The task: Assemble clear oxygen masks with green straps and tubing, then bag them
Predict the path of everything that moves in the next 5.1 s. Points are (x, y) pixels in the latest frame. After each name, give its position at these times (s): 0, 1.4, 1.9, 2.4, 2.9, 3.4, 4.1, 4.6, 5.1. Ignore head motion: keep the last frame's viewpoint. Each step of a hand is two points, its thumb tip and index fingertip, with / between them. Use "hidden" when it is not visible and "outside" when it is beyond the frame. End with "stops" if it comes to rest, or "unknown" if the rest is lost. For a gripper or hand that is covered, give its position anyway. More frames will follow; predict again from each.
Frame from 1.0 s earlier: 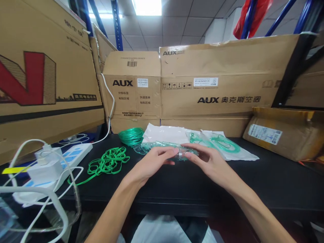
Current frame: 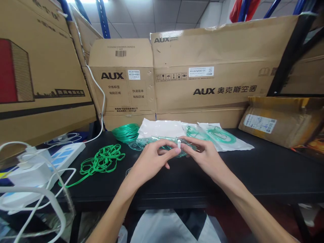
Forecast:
clear green-tinted oxygen mask: (181, 148) (182, 157) (181, 154) (181, 161) (180, 163) (180, 163) (181, 163) (189, 147) (179, 142)
left hand: (179, 149)/(179, 151) (181, 158)/(184, 150) (181, 160)/(181, 150) (175, 150)/(173, 147) (154, 167)/(152, 160) (136, 176)/(137, 162) (136, 167)/(137, 166) (168, 145)/(169, 137) (167, 142)/(168, 138)
right hand: (181, 144)/(176, 138) (180, 150)/(175, 150) (184, 157)/(179, 148) (183, 163)/(179, 156) (182, 166)/(179, 158) (182, 166)/(179, 158) (183, 166)/(180, 158) (191, 150)/(190, 143) (179, 138)/(176, 135)

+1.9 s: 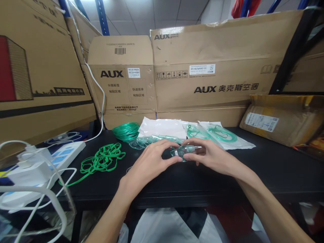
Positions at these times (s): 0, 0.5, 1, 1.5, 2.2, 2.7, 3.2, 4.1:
clear green-tinted oxygen mask: (182, 153) (182, 160) (181, 162) (180, 161) (182, 162) (190, 146) (179, 141) (176, 143)
left hand: (182, 159)/(181, 149) (175, 149)/(174, 145) (155, 166)/(153, 159) (136, 175)/(138, 161) (137, 166)/(137, 165) (169, 143)/(170, 136) stops
right hand: (185, 156)/(180, 146) (184, 162)/(180, 154) (183, 165)/(180, 157) (183, 164)/(179, 157) (184, 165)/(181, 157) (192, 148)/(190, 141) (180, 137)/(176, 133) (183, 145)/(174, 140)

